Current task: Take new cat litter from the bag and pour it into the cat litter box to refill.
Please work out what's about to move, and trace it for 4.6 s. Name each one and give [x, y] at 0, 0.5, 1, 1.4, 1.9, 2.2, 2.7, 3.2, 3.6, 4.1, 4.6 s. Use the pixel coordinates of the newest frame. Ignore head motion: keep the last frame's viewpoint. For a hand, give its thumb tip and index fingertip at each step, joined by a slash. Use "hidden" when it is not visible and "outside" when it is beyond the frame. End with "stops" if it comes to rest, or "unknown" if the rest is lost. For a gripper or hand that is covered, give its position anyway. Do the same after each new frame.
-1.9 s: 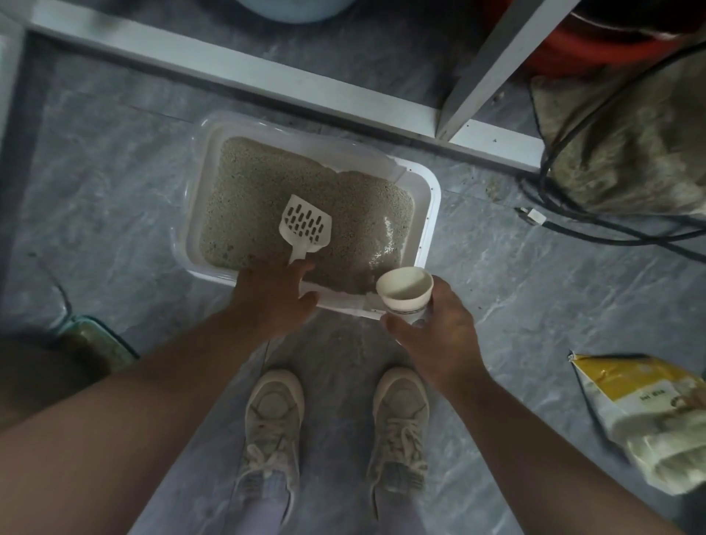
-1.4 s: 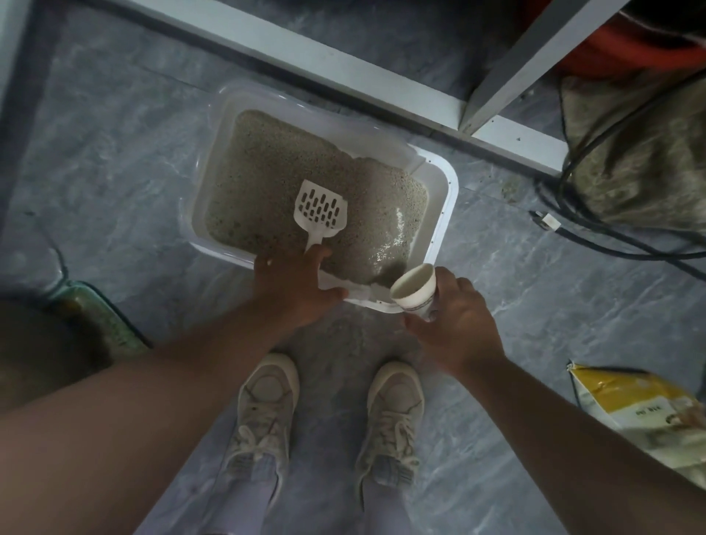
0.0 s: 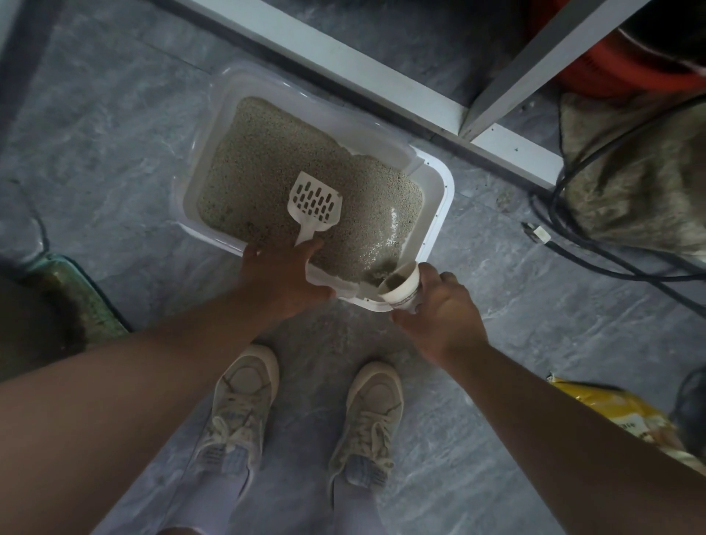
white paper cup: [402, 287] [408, 274] [420, 259] [420, 251] [427, 237] [425, 231] [421, 230] [404, 257] [390, 190] [375, 163] [358, 157]
left hand: [335, 286]/[319, 233] [335, 286]/[319, 232] [336, 286]/[320, 232] [336, 287]/[320, 233] [335, 288]/[319, 233] [335, 286]/[320, 233] [336, 286]/[319, 233] [335, 284]/[320, 233] [330, 280]/[303, 228] [328, 280]/[303, 222] [327, 278]/[304, 222]
right hand: [391, 310]/[415, 278] [401, 298]/[424, 267] [409, 285]/[433, 252] [410, 278]/[435, 244] [416, 261]/[443, 225] [415, 254]/[442, 217] [413, 254]/[438, 216] [399, 280]/[419, 245] [371, 212]/[405, 181] [351, 176]/[394, 161] [337, 172]/[379, 157]

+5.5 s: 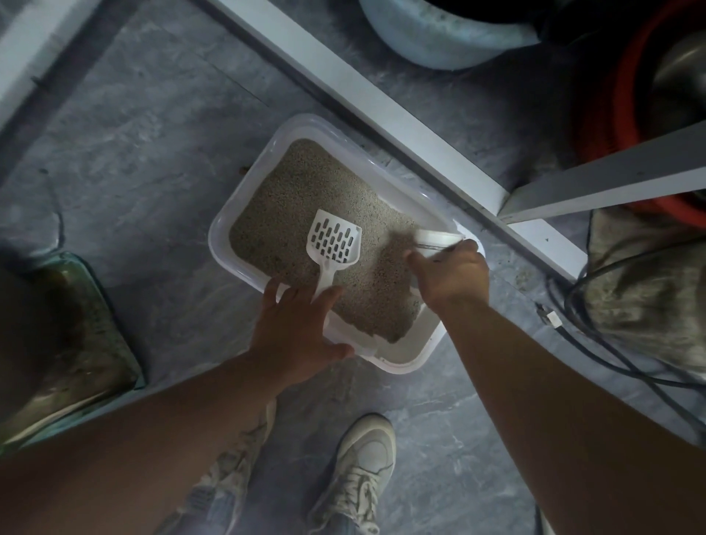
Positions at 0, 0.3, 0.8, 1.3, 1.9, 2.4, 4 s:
white paper cup: [437, 242] [463, 257] [436, 314] [417, 267] [418, 254] [419, 321] outside
left hand: [356, 345]/[340, 281] [356, 345]/[341, 283] [357, 348]/[339, 284] [356, 347]/[340, 283] [354, 350]/[339, 285] [354, 350]/[339, 287] [459, 506]/[433, 420]
right hand: [408, 245]/[454, 246] [434, 262]/[476, 266] [416, 325]/[453, 312] [393, 277]/[430, 270] [394, 265]/[433, 260] [406, 335]/[440, 312] outside

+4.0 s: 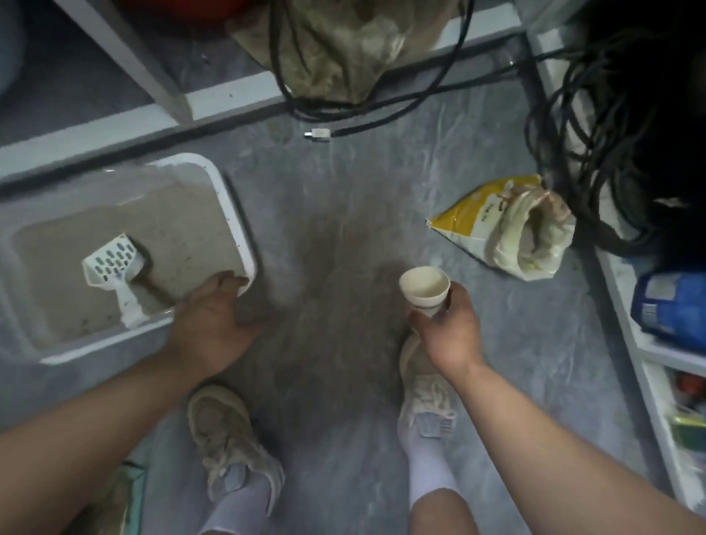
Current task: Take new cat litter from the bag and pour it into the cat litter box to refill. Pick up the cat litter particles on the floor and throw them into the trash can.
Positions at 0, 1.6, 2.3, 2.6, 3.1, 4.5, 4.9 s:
white paper cup: [425, 291] hidden [521, 242] [521, 242] [521, 242] hidden hidden
left hand: [266, 320]/[246, 290] [447, 298]/[426, 271] [347, 322]/[340, 312] [270, 318]/[277, 313] [221, 320]/[259, 317] [265, 295]/[296, 288] [269, 291]/[299, 284]
right hand: [412, 312]/[432, 285] [522, 239]/[526, 221] [426, 302]/[422, 300] [384, 306]/[377, 301] [362, 293]/[362, 289] [324, 230]/[327, 222] [335, 247]/[334, 244]

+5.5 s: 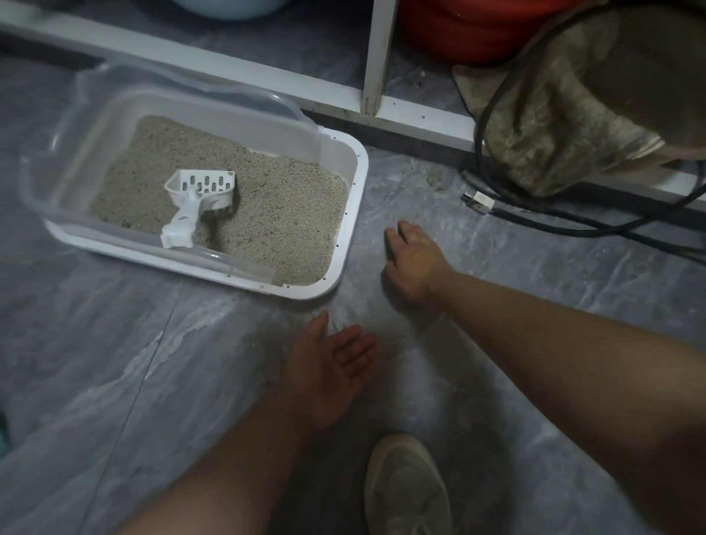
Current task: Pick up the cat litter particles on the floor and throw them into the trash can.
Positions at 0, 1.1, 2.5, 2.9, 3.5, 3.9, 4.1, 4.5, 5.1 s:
left hand: [333, 315]/[366, 332] [336, 306]/[368, 325] [349, 302]/[391, 313] [357, 306]/[398, 312] [330, 318]/[365, 326] [333, 315]/[369, 323] [333, 314]/[368, 322] [335, 314]/[369, 321] [342, 319]/[372, 321]
right hand: [389, 260]/[394, 223] [395, 295]/[381, 261] [364, 334]/[358, 329] [385, 312]/[382, 304] [406, 316]/[399, 303] [410, 306]/[397, 296] [415, 311]/[400, 298] [392, 304]/[390, 296] [432, 327]/[443, 315]

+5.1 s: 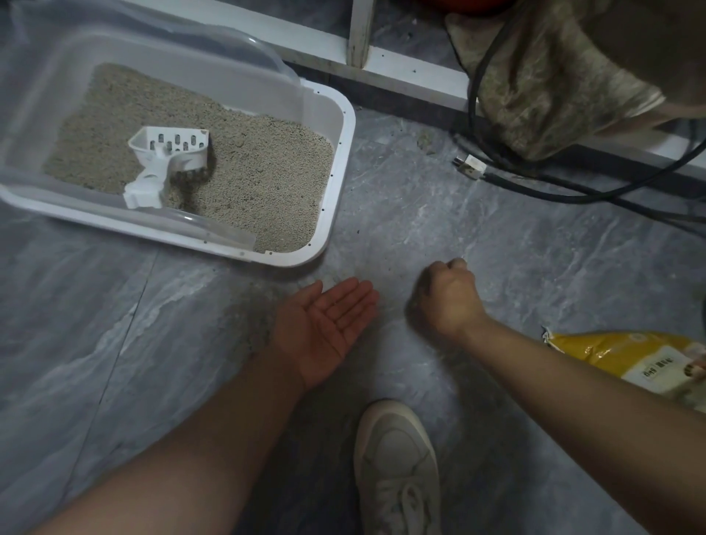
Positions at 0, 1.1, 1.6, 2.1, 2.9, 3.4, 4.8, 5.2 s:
left hand: [330, 287]/[361, 289] [327, 288]/[357, 289] [314, 288]/[344, 290] [315, 288]/[345, 290] [322, 282]/[356, 285] [328, 296]/[364, 297] [306, 290]/[338, 291] [312, 291]/[344, 290]
right hand: [422, 295]/[433, 283] [365, 280]/[358, 267] [355, 247]/[344, 205] [375, 294]/[370, 294] [391, 278]/[387, 272] [330, 369]/[313, 348] [382, 269]/[383, 260] [343, 292]/[338, 286]

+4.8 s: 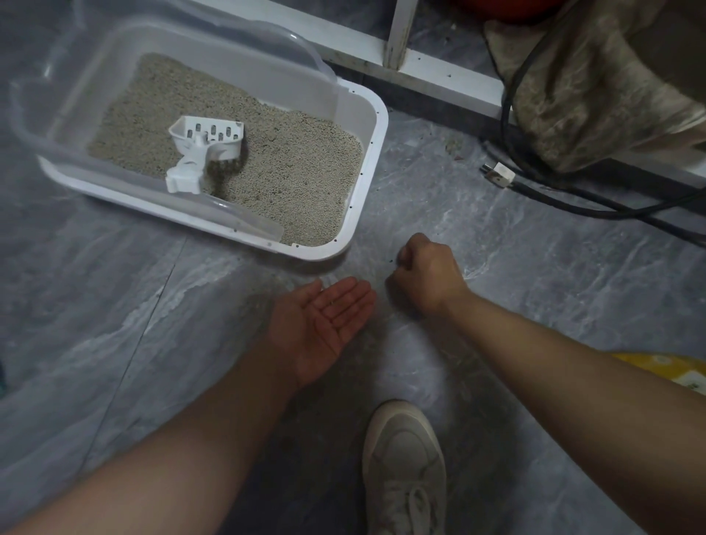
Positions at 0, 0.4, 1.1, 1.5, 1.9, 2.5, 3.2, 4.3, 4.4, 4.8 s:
left hand: [329, 285]/[359, 288] [334, 286]/[366, 288] [307, 291]/[338, 293] [207, 322]/[237, 311] [109, 326]/[142, 310] [118, 326]/[146, 318] [137, 321]/[164, 308] [106, 330]/[138, 315] [112, 329]/[143, 317] [130, 325]/[165, 314]
right hand: [403, 270]/[405, 261] [366, 290]/[362, 283] [397, 256]/[402, 260] [287, 328]/[275, 290] [244, 325]/[231, 282] [274, 310]/[255, 311] [180, 328]/[157, 327] [212, 302]/[196, 277] [224, 282]/[205, 253] [225, 269]/[188, 241]

